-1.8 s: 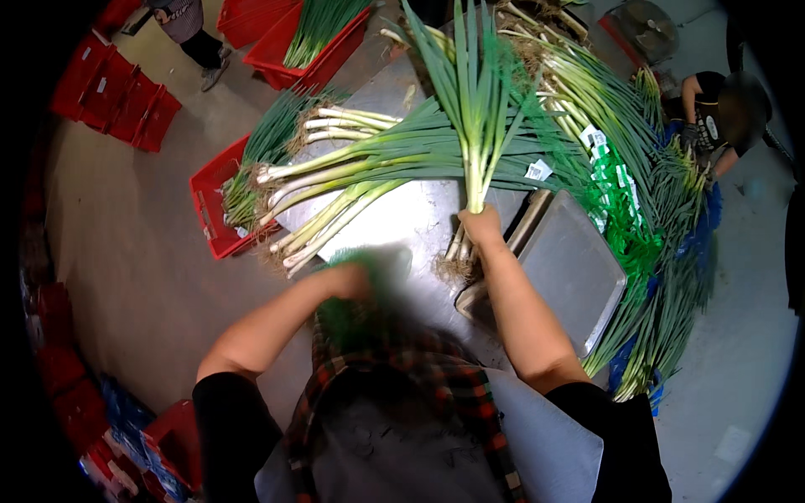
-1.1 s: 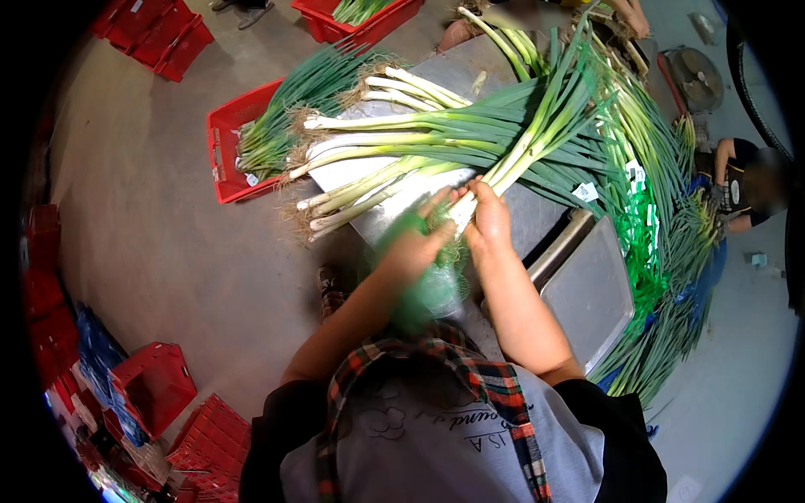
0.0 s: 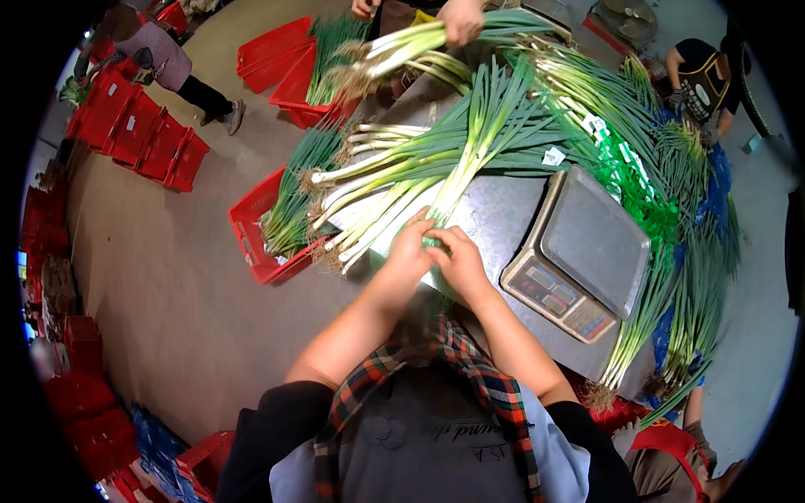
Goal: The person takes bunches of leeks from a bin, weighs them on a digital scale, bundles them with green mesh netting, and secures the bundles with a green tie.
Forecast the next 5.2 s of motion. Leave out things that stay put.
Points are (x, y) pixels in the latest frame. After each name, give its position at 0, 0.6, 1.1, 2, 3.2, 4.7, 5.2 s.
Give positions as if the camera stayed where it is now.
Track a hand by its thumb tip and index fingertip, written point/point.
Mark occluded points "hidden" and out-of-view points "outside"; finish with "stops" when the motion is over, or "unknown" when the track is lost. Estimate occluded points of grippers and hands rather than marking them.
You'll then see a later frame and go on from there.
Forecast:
bunch of leeks: (475, 153) (469, 148) (470, 184) (98, 206) hidden (292, 209) (292, 209)
green mesh net sleeve: (430, 249) (443, 203) (462, 216) (87, 215) hidden hidden hidden
green mesh net sleeve: hidden hidden hidden hidden (707, 193) (351, 347) (249, 368)
left hand: (427, 217)/(429, 205) (425, 221)/(422, 215) (430, 249)/(423, 236) (145, 242)/(141, 224) (484, 207)/(485, 203) (308, 392)/(302, 383) (267, 370)/(255, 363)
right hand: (431, 250)/(431, 236) (473, 178)/(471, 184) (468, 238)/(448, 231) (90, 270)/(89, 228) (718, 187)/(718, 188) (317, 384)/(313, 382) (234, 362)/(249, 373)

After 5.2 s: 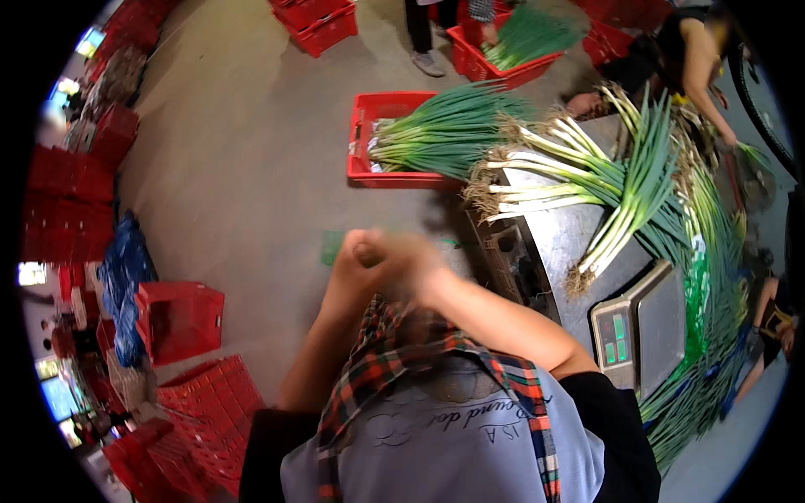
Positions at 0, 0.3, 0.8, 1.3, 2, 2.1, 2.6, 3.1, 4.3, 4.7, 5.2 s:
green mesh net sleeve: (377, 249) (386, 239) (428, 233) (498, 254) (485, 249) (462, 236) (514, 223) (468, 231) (520, 275) (539, 271) (549, 232)
left hand: (395, 263)/(382, 247) (330, 232)/(330, 241) (341, 189)/(344, 195) (436, 252)/(427, 243) (445, 236)/(429, 223) (427, 207)/(421, 200) (476, 226)/(467, 209) (412, 174)/(424, 178) (511, 269)/(523, 264) (526, 260)/(535, 245) (577, 210)/(597, 197)
right hand: (372, 233)/(377, 254) (453, 242)/(469, 247) (510, 245)/(503, 252) (576, 213)/(563, 219) (545, 239)/(541, 247) (503, 262)/(497, 259) (564, 209)/(560, 211) (517, 277)/(510, 278) (570, 263)/(560, 267) (560, 295)/(574, 297) (528, 295)/(514, 258)

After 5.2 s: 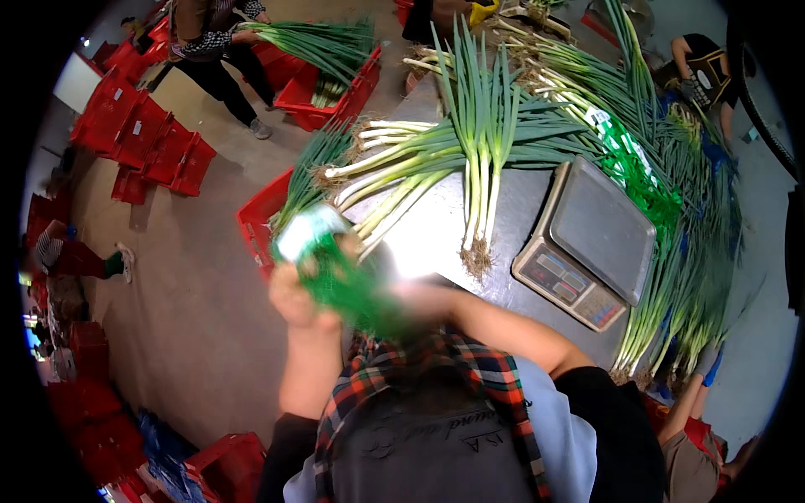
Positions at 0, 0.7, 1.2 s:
green mesh net sleeve: (342, 279) (394, 280) (436, 292)
left hand: (314, 264)/(338, 227) (364, 206)/(384, 216) (432, 254)/(431, 256)
right hand: (386, 330)/(359, 305) (437, 327)/(435, 333) (461, 204)/(477, 194)

